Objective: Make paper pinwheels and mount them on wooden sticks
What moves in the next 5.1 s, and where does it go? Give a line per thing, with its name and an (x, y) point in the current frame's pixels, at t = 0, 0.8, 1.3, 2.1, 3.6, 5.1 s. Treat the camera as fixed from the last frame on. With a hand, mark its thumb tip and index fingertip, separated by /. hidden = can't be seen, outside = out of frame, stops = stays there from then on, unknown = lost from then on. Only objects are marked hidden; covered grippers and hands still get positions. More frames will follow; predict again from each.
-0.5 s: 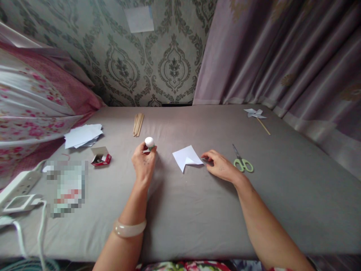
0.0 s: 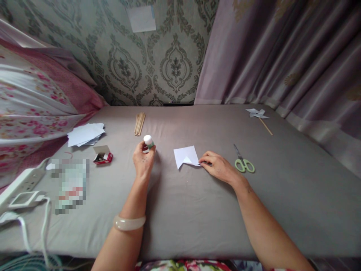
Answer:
left hand: (154, 146)/(150, 142) (154, 149)/(147, 149) (183, 161)/(182, 160) (183, 165)/(187, 163) (184, 166)/(187, 166) (183, 167)/(187, 167)
right hand: (202, 163)/(198, 165) (193, 170)/(191, 171) (193, 167)/(191, 169) (190, 159)/(189, 158) (190, 159)/(188, 160) (190, 160)/(185, 162)

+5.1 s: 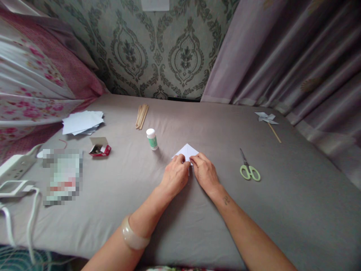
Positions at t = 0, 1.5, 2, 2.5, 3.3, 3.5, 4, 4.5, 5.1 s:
green and white glue stick: (152, 139) (152, 139) (152, 139) (152, 140) (171, 141) (176, 143) (207, 137) (198, 149) (193, 152)
white paper square folded into a pinwheel: (187, 154) (186, 156) (187, 156) (185, 157) (190, 164) (190, 164) (192, 158) (191, 158) (188, 158)
left hand: (185, 168)/(189, 168) (165, 145)/(170, 142) (151, 141)/(155, 137) (153, 147)/(148, 138) (182, 148)/(178, 147) (185, 149)/(182, 148) (186, 161)/(185, 158) (188, 165)/(188, 162) (187, 165)/(187, 162)
right hand: (193, 160)/(188, 162) (196, 160)/(189, 160) (198, 158)/(189, 156) (197, 158)/(189, 157) (183, 156)/(180, 140) (181, 156)/(178, 146) (215, 133)/(213, 132) (196, 146)/(195, 138) (193, 149)/(186, 138)

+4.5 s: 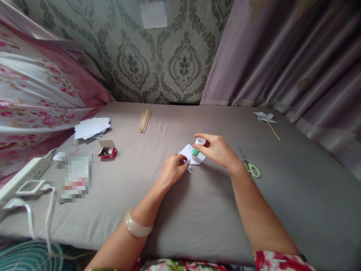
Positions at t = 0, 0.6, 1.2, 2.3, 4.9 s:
green and white glue stick: (197, 148) (193, 151) (195, 148) (178, 144) hidden
white paper square folded into a pinwheel: (191, 157) (189, 157) (191, 157) (184, 159) (184, 160)
left hand: (188, 164)/(189, 161) (188, 164)/(188, 161) (187, 163)/(188, 162) (181, 146)/(180, 141) unknown
right hand: (195, 145)/(194, 138) (193, 148)/(186, 138) (192, 143)/(196, 141) (187, 142)/(184, 143) (202, 167)/(192, 164)

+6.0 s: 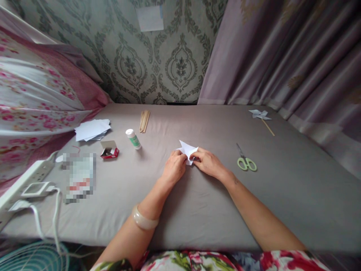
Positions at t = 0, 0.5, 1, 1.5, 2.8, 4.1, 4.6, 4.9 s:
left hand: (184, 161)/(188, 162) (185, 161)/(188, 161) (185, 160)/(188, 163) (186, 161)/(189, 163) (186, 161)/(191, 161) (173, 150)/(177, 147) (152, 142)/(155, 138) (148, 141)/(151, 138)

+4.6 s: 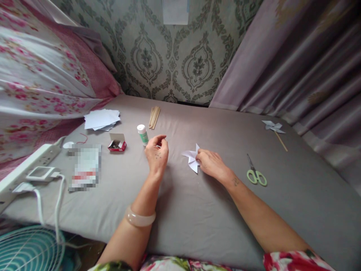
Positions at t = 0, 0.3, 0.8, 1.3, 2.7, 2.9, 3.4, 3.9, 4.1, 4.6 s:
green and white glue stick: (143, 135) (143, 135) (143, 135) (145, 133) (207, 150) (204, 151) (200, 153) (202, 151) (201, 152) (209, 149)
left hand: (163, 140)/(166, 137) (159, 139)/(162, 136) (145, 140)/(133, 134) (150, 134)/(145, 132) (190, 161)/(192, 160) stops
right hand: (201, 159)/(197, 164) (200, 160)/(196, 163) (210, 153)/(204, 151) (213, 154)/(207, 151) (208, 150)/(207, 141) (205, 151)/(202, 142) (200, 152)/(196, 144) (199, 148)/(200, 146) (201, 149)/(196, 141) (213, 144)/(208, 137)

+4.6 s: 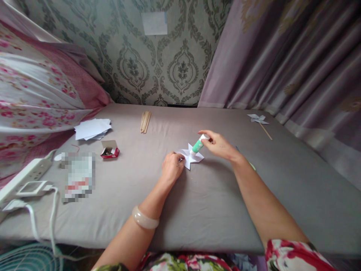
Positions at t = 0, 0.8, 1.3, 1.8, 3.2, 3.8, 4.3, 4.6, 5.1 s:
green and white glue stick: (198, 145) (247, 133) (230, 143) stops
left hand: (182, 161)/(185, 159) (184, 156)/(185, 157) (184, 156)/(185, 158) (191, 162)/(193, 162) (190, 166)/(192, 167) (188, 163)/(192, 163) (194, 165)/(194, 166) (194, 164)/(193, 165) (192, 162)/(192, 165)
right hand: (202, 141)/(197, 135) (241, 139)/(237, 135) (225, 146)/(228, 144) (224, 149)/(229, 147) (206, 160)/(200, 155) (199, 163)/(196, 160) (199, 163)/(195, 161) (198, 163)/(194, 160) (197, 159)/(195, 161)

